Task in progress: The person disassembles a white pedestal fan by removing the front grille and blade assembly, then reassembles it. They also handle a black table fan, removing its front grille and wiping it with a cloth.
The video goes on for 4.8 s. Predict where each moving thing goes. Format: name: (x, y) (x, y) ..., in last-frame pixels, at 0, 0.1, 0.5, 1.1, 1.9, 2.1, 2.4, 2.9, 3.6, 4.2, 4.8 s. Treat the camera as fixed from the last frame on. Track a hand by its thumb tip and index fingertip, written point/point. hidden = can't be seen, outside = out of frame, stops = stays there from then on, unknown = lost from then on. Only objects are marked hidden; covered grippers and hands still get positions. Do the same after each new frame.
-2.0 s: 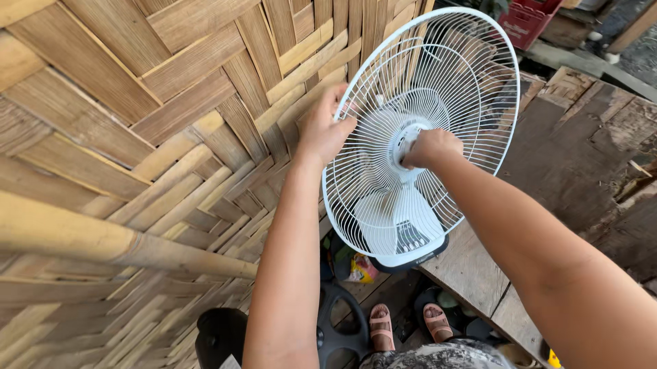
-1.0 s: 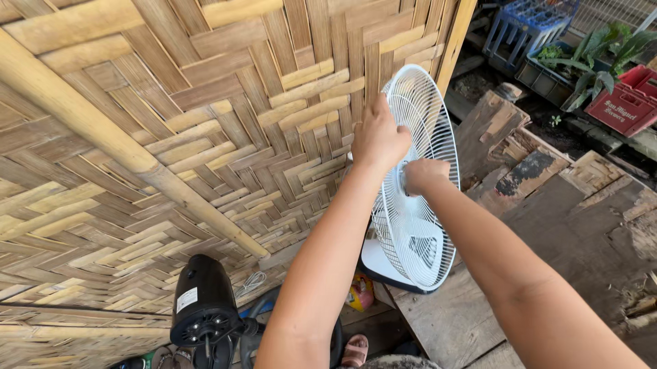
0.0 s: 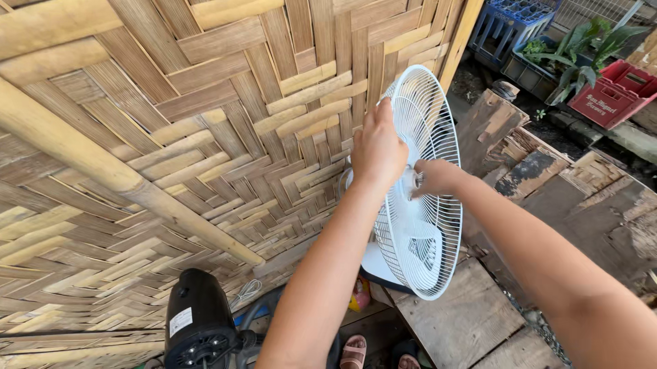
white wire rear fan grille: (418, 181) (419, 183) (422, 180) (437, 176) (408, 177) (408, 178) (418, 172) (428, 170) (431, 170) (432, 176) (428, 176)
white plastic lock nut: (412, 180) (412, 180) (412, 180) (412, 180) (412, 180) (412, 180) (412, 180) (429, 180) (430, 193) (437, 195) (426, 194)
left hand: (392, 139)/(384, 99) (392, 140)/(383, 97) (380, 184)/(362, 136) (377, 126)/(406, 92) (336, 142)/(361, 102) (338, 142)/(361, 101) (344, 131)/(347, 103) (332, 187)/(331, 156) (337, 198)/(336, 182) stops
right hand: (414, 199)/(419, 171) (416, 182)/(419, 171) (451, 231)/(447, 224) (430, 270)/(428, 270) (433, 264)/(434, 262) (434, 264)/(436, 261) (432, 209)/(450, 202) (413, 166)/(418, 181) (408, 174)/(417, 182) (418, 169)/(421, 183) (412, 176)/(425, 194)

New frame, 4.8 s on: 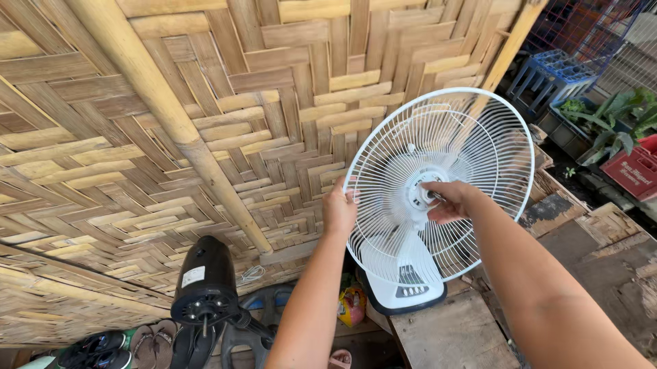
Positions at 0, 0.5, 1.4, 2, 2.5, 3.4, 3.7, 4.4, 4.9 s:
white plastic lock nut: (431, 192) (411, 173) (437, 189) (452, 194) (448, 191) (456, 190) (458, 189) stops
right hand: (423, 187)/(433, 208) (421, 194)/(444, 205) (434, 180)/(431, 198) (434, 185)/(429, 196) (417, 188)/(436, 190) (425, 204)/(447, 192) (425, 185)/(436, 196) (420, 202)/(426, 182) (418, 196)/(440, 183)

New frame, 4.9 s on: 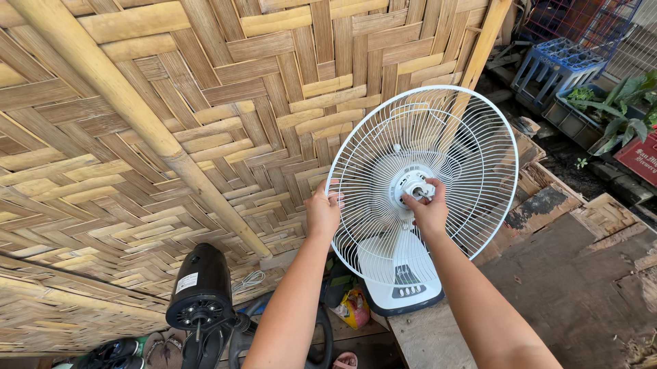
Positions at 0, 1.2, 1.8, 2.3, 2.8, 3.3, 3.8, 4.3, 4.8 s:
right hand: (403, 197)/(425, 182) (414, 201)/(424, 192) (408, 187)/(428, 184) (414, 198)/(410, 185) (406, 189)/(422, 186) (418, 201)/(410, 184) (407, 195)/(426, 189) (419, 200)/(406, 189) (444, 198)/(428, 209)

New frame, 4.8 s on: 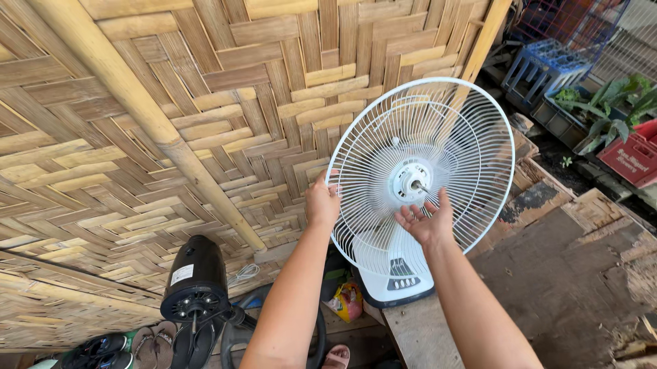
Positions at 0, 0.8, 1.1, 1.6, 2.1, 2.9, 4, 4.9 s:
right hand: (442, 192)/(425, 203) (404, 189)/(409, 167) (454, 188)/(434, 197) (408, 181)/(419, 169) (430, 177)/(421, 189) (419, 176)/(423, 182) (409, 174)/(415, 175) (415, 176)/(414, 182)

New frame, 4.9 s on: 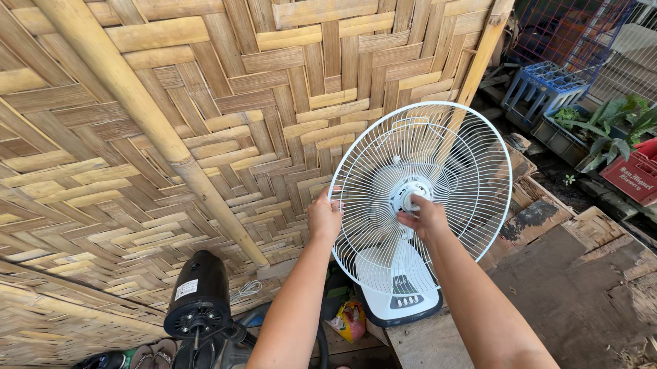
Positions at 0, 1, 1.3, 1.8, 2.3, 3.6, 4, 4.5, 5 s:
white wire rear fan grille: (419, 198) (419, 195) (421, 196) (421, 199) (423, 196) (398, 196) stops
white plastic lock nut: (415, 201) (415, 197) (415, 199) (420, 203) (415, 198) (491, 351) stops
left hand: (333, 206)/(338, 188) (336, 205)/(339, 186) (337, 208)/(340, 187) (336, 206)/(341, 188) (333, 205)/(339, 187) (315, 217)/(314, 199) (314, 215)/(311, 199) (325, 226)/(302, 200) (457, 347)/(477, 336)
right hand: (413, 194)/(412, 199) (408, 193)/(422, 192) (414, 219)/(405, 191) (411, 198)/(424, 192) (412, 207)/(419, 188) outside/(499, 366) (456, 357)/(462, 345) (442, 304)/(451, 286) (471, 364)/(481, 347)

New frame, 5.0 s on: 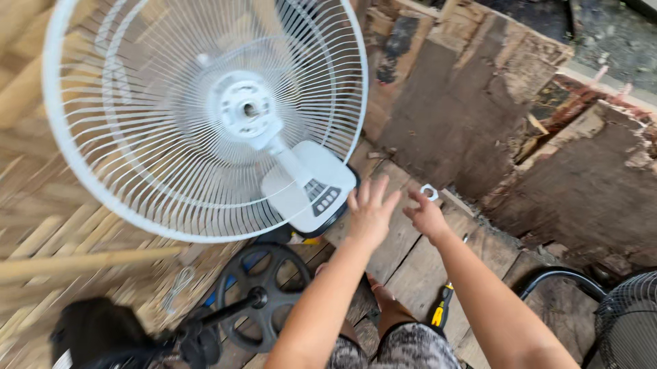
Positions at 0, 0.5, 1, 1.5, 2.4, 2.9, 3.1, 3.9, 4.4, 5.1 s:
white wire rear fan grille: (216, 94) (216, 94) (216, 94) (216, 94) (285, 78) (183, 122) (118, 186) outside outside outside
white plastic lock nut: (429, 192) (422, 198) (393, 215) (312, 172) (285, 145) (213, 215) (170, 285) outside outside outside
left hand: (385, 211)/(398, 192) (401, 237)/(404, 229) (389, 210)/(389, 204) (313, 165)/(314, 157) (283, 145)/(280, 123) (203, 221)/(197, 208) (161, 290)/(148, 277) outside outside outside
right hand: (404, 210)/(409, 190) (427, 227)/(417, 208) (406, 223)/(402, 216) (357, 158)/(358, 157) (362, 178)/(367, 153) (325, 188)/(319, 161) (293, 211)/(281, 190) outside outside outside

